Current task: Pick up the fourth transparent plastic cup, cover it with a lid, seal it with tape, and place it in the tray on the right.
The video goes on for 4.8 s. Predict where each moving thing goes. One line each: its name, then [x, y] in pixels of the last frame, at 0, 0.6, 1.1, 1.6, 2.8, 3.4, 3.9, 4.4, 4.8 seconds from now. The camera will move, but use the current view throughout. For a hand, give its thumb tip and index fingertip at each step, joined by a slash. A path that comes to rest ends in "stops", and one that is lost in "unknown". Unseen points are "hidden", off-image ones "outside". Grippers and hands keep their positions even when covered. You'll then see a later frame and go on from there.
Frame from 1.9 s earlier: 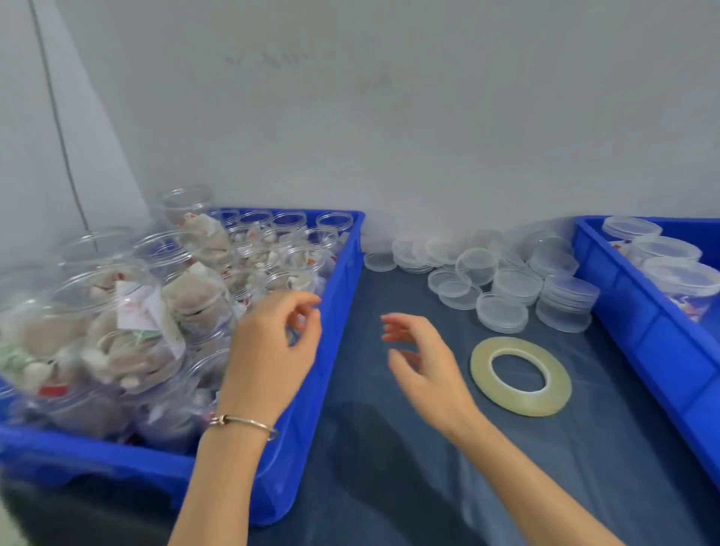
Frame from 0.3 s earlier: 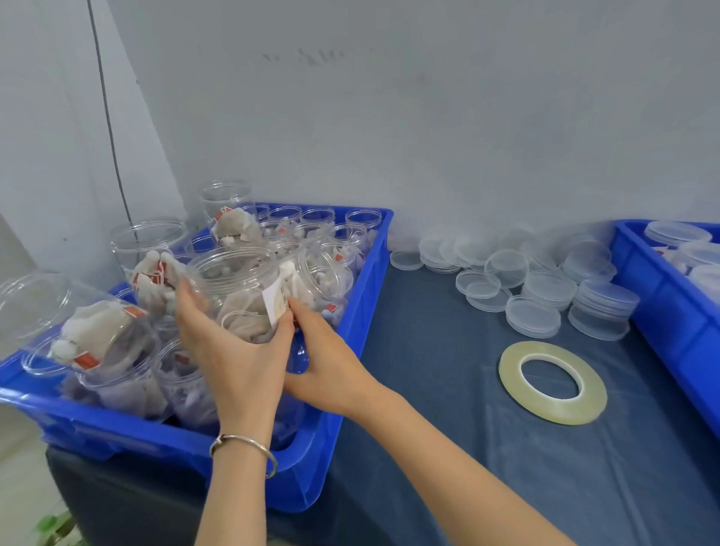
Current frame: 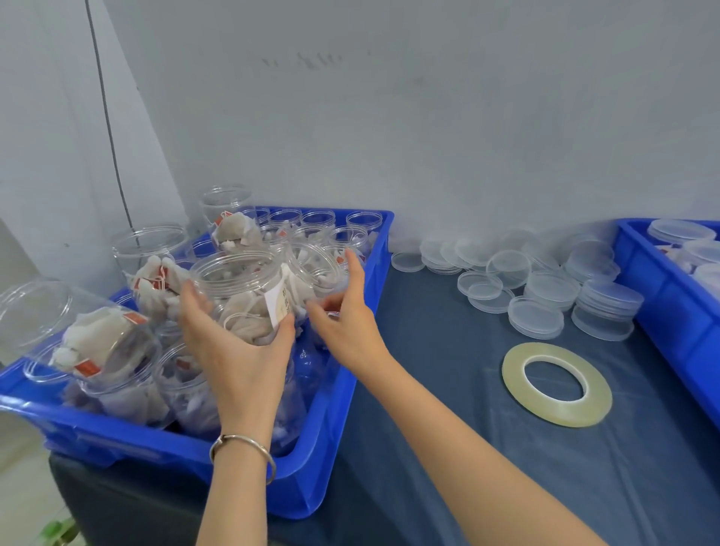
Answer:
clear plastic cup of tea bags: [313, 277] [320, 245] [389, 244] [430, 268] [457, 360] [470, 360] [490, 372] [482, 377] [483, 373]
clear plastic cup with white label: [244, 298] [216, 259] [308, 242] [323, 241] [325, 248] stops
translucent round lid: [536, 315] [536, 315] [536, 315] [536, 315] [536, 315] [536, 315] [509, 306] [480, 342] [479, 338]
left hand: [289, 317]/[190, 278] [265, 271]/[172, 230] [343, 257]/[278, 218] [353, 268]/[290, 222] [469, 347]/[432, 307] [500, 383]/[458, 333] [518, 395]/[471, 326] [518, 402]/[503, 353] [509, 370]/[504, 344]
right hand: [309, 301]/[330, 258] [336, 250]/[346, 259] [394, 252]/[401, 257] [439, 271]/[447, 275] [464, 372]/[467, 368] [521, 343]/[533, 323] [530, 295]/[513, 295] [452, 354]/[466, 325] [440, 358]/[467, 333]

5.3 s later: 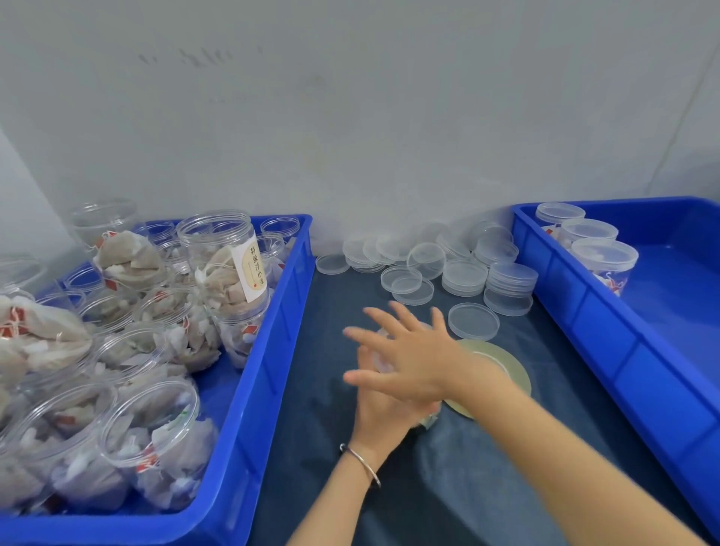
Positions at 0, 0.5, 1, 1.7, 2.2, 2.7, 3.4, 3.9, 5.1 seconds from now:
yellowish roll of clear tape: [483, 379] [483, 379] [483, 379] [491, 391] [524, 436] [536, 436] [529, 412] [544, 374] [512, 363]
right hand: [346, 370]/[348, 333] [373, 372]/[358, 340] [374, 359]/[366, 326] [480, 425]/[487, 407] [508, 442]/[519, 460] [509, 481]/[524, 457] [502, 452]/[515, 430] [476, 386]/[462, 328] [448, 364]/[441, 351]

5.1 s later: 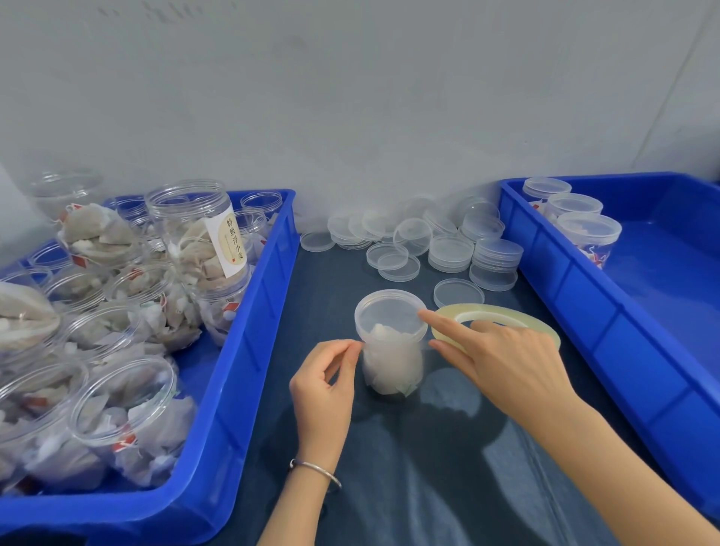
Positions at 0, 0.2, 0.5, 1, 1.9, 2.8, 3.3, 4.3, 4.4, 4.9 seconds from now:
yellowish roll of clear tape: [495, 332] [489, 328] [491, 332] [487, 317] [449, 254] [438, 283] [473, 283] [436, 281] [439, 281] [448, 278]
left hand: [354, 349]/[361, 347] [355, 341]/[346, 324] [359, 337]/[371, 307] [418, 359]/[380, 326] [405, 362]/[373, 325] [418, 357]/[362, 289] [414, 351]/[372, 300] [442, 319]/[401, 298] [442, 309]/[409, 295] [420, 306]/[405, 295]
right hand: [432, 336]/[426, 324] [428, 334]/[426, 327] [432, 334]/[430, 329] [458, 335]/[478, 324] [434, 272]/[456, 271] [422, 307]/[434, 311] [473, 311]/[491, 306] [423, 301]/[442, 302] [429, 299]/[449, 304] [437, 298]/[451, 300]

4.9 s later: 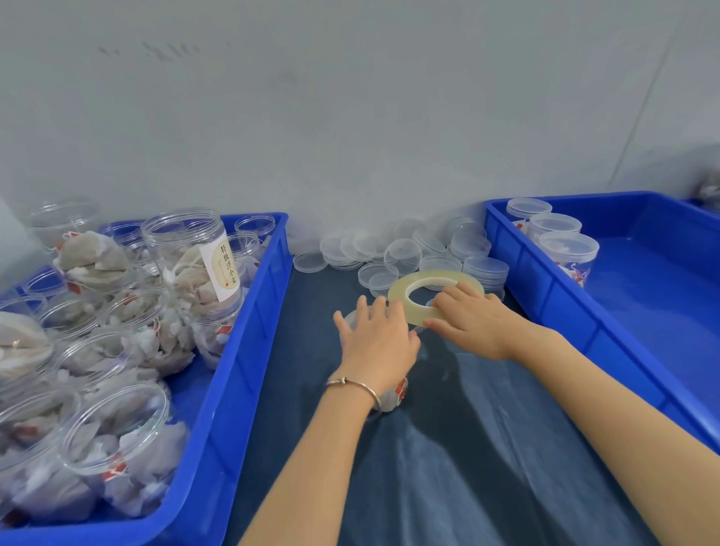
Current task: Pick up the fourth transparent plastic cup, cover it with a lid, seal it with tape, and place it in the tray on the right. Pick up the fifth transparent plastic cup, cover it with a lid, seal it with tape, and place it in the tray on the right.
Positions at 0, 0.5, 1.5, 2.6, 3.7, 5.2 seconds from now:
clear plastic cup of tea bags: [381, 364] [381, 360] [364, 333] [620, 293] [600, 235] [600, 235]
clear plastic cup with white label: [192, 261] [192, 261] [192, 261] [192, 261] [192, 261] [379, 358]
translucent round lid: [379, 330] [379, 325] [361, 301] [627, 267] [604, 212] [604, 212]
yellowish roll of clear tape: [435, 297] [443, 304] [477, 378] [491, 388] stops
left hand: [408, 325]/[395, 314] [412, 322]/[405, 309] [388, 297]/[384, 294] [595, 370]/[611, 361] [312, 243]/[306, 211] [415, 376]/[365, 337]
right hand: [425, 317]/[439, 319] [421, 324]/[443, 329] [439, 382]/[465, 402] [582, 296]/[620, 318] [481, 271]/[477, 237] [413, 339]/[438, 320]

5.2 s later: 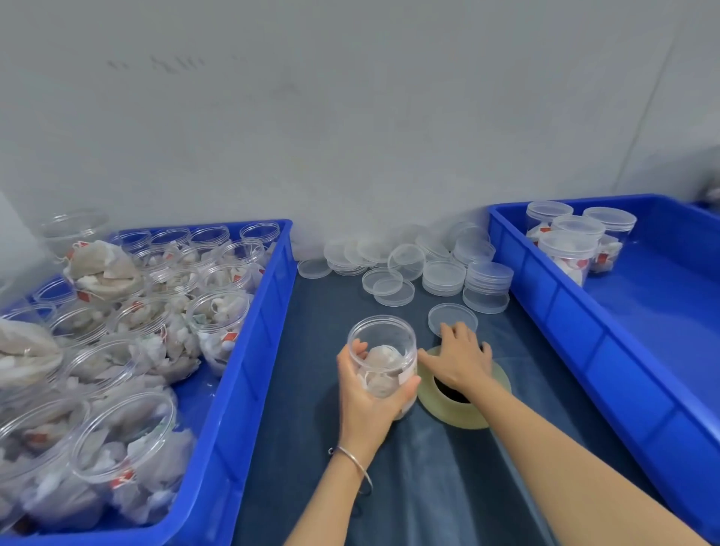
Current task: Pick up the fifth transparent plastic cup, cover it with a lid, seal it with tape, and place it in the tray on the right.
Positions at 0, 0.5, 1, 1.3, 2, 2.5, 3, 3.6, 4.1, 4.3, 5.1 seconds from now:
clear plastic cup with white label: [384, 365] [413, 357] [409, 361] [404, 363] [413, 365] [410, 367] [412, 367] [410, 370] [411, 369] [415, 368] [416, 365]
translucent round lid: [452, 320] [480, 330] [431, 327] [404, 332] [413, 332] [407, 334] [411, 337] [409, 341] [411, 344] [413, 345] [417, 338]
yellowish roll of clear tape: [462, 386] [462, 386] [462, 386] [462, 386] [462, 386] [462, 386] [462, 386] [462, 386] [462, 386] [462, 386] [520, 384]
left hand: [420, 383]/[369, 343] [443, 378]/[396, 334] [441, 379]/[396, 336] [430, 383]/[403, 336] [438, 381]/[413, 343] [444, 382]/[401, 337] [438, 377]/[412, 343] [438, 399]/[405, 340] [453, 392]/[402, 348] [453, 395]/[403, 347] [469, 388]/[467, 356]
right hand: [418, 345]/[442, 325] [463, 345]/[481, 350] [435, 303]/[427, 306] [377, 343]/[386, 302] [363, 351]/[395, 306] [380, 354]/[362, 318] [386, 360]/[372, 346] [385, 354]/[385, 347] [420, 321]/[418, 290] [435, 326]/[449, 285] [518, 394]/[518, 413]

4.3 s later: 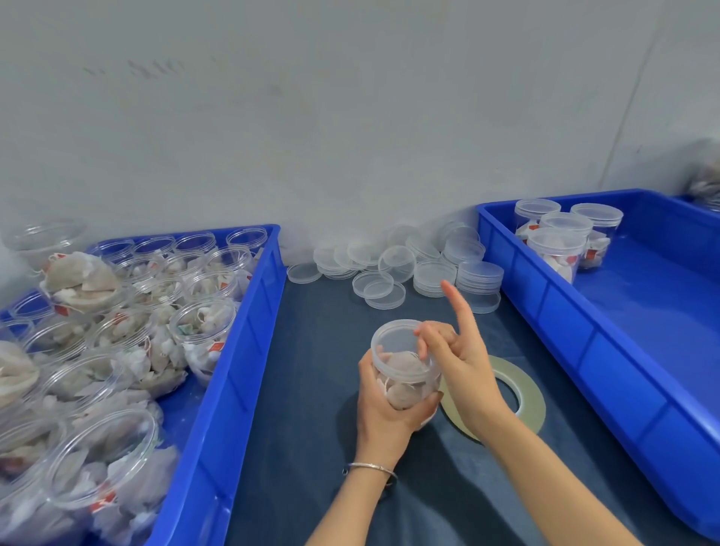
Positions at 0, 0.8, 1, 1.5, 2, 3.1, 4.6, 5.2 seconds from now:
yellowish roll of clear tape: [493, 397] [506, 392] [501, 407] [504, 408] [502, 400] [547, 377] [520, 348] [488, 341]
left hand: [446, 399]/[394, 352] [460, 393]/[457, 359] [496, 388]/[463, 337] [478, 402]/[482, 387] [474, 391]/[476, 401] [373, 365]/[381, 370] [363, 370]/[369, 375] [370, 355]/[365, 344]
right hand: [425, 329]/[438, 286] [510, 396]/[511, 416] [508, 427]/[514, 440] [507, 432]/[509, 434] [493, 413]/[499, 429] [511, 382]/[501, 328] [482, 363]/[452, 326] [455, 357]/[434, 334]

